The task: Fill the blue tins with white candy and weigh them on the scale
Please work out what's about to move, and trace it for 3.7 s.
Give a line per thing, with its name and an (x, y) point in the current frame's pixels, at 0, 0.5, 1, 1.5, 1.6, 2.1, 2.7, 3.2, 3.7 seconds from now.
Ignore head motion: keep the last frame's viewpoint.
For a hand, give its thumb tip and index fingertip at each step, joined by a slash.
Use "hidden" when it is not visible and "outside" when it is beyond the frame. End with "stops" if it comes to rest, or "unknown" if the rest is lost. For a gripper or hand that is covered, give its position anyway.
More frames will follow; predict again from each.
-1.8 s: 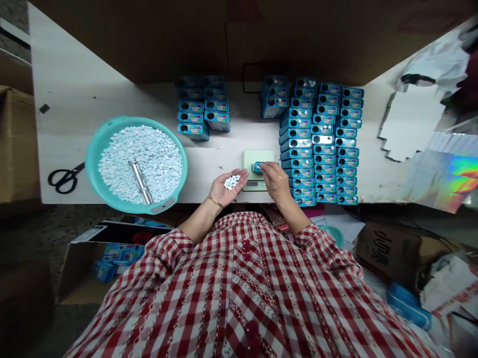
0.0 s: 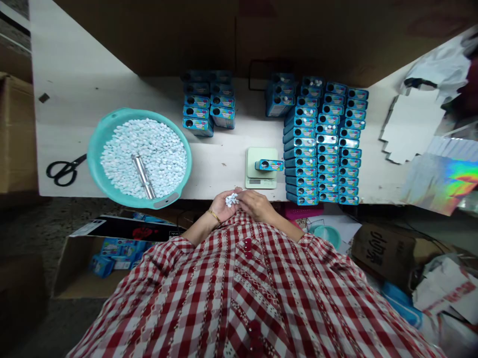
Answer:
small white candy piece: hidden (262, 182) (249, 189) hidden hidden hidden hidden hidden hidden
left hand: (235, 192)/(240, 189) (232, 191)/(237, 188) (235, 187)/(240, 187) (225, 185)/(225, 189) (224, 186)/(225, 190) (223, 188)/(227, 189) (234, 195)/(237, 194) (235, 188)/(241, 185) (228, 189)/(233, 187)
right hand: (240, 202)/(235, 200) (263, 181)/(261, 179) (254, 190)/(251, 184) (271, 170)/(272, 158) (271, 171)/(272, 159) (273, 176)/(278, 161) (237, 206)/(232, 207) (267, 167)/(262, 166) (303, 168)/(297, 165)

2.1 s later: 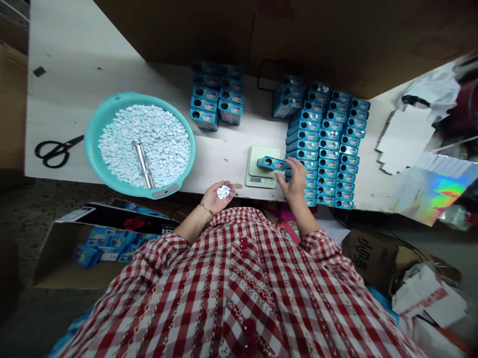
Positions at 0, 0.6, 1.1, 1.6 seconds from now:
handful of white candies: (223, 192) (229, 199) (234, 190) (226, 191)
left hand: (223, 183)/(227, 184) (234, 191)/(237, 190) (236, 184)/(243, 181) (228, 185)/(234, 183)
right hand: (275, 174)/(281, 161) (237, 202)/(231, 202) (270, 165)/(265, 164) (305, 168)/(299, 165)

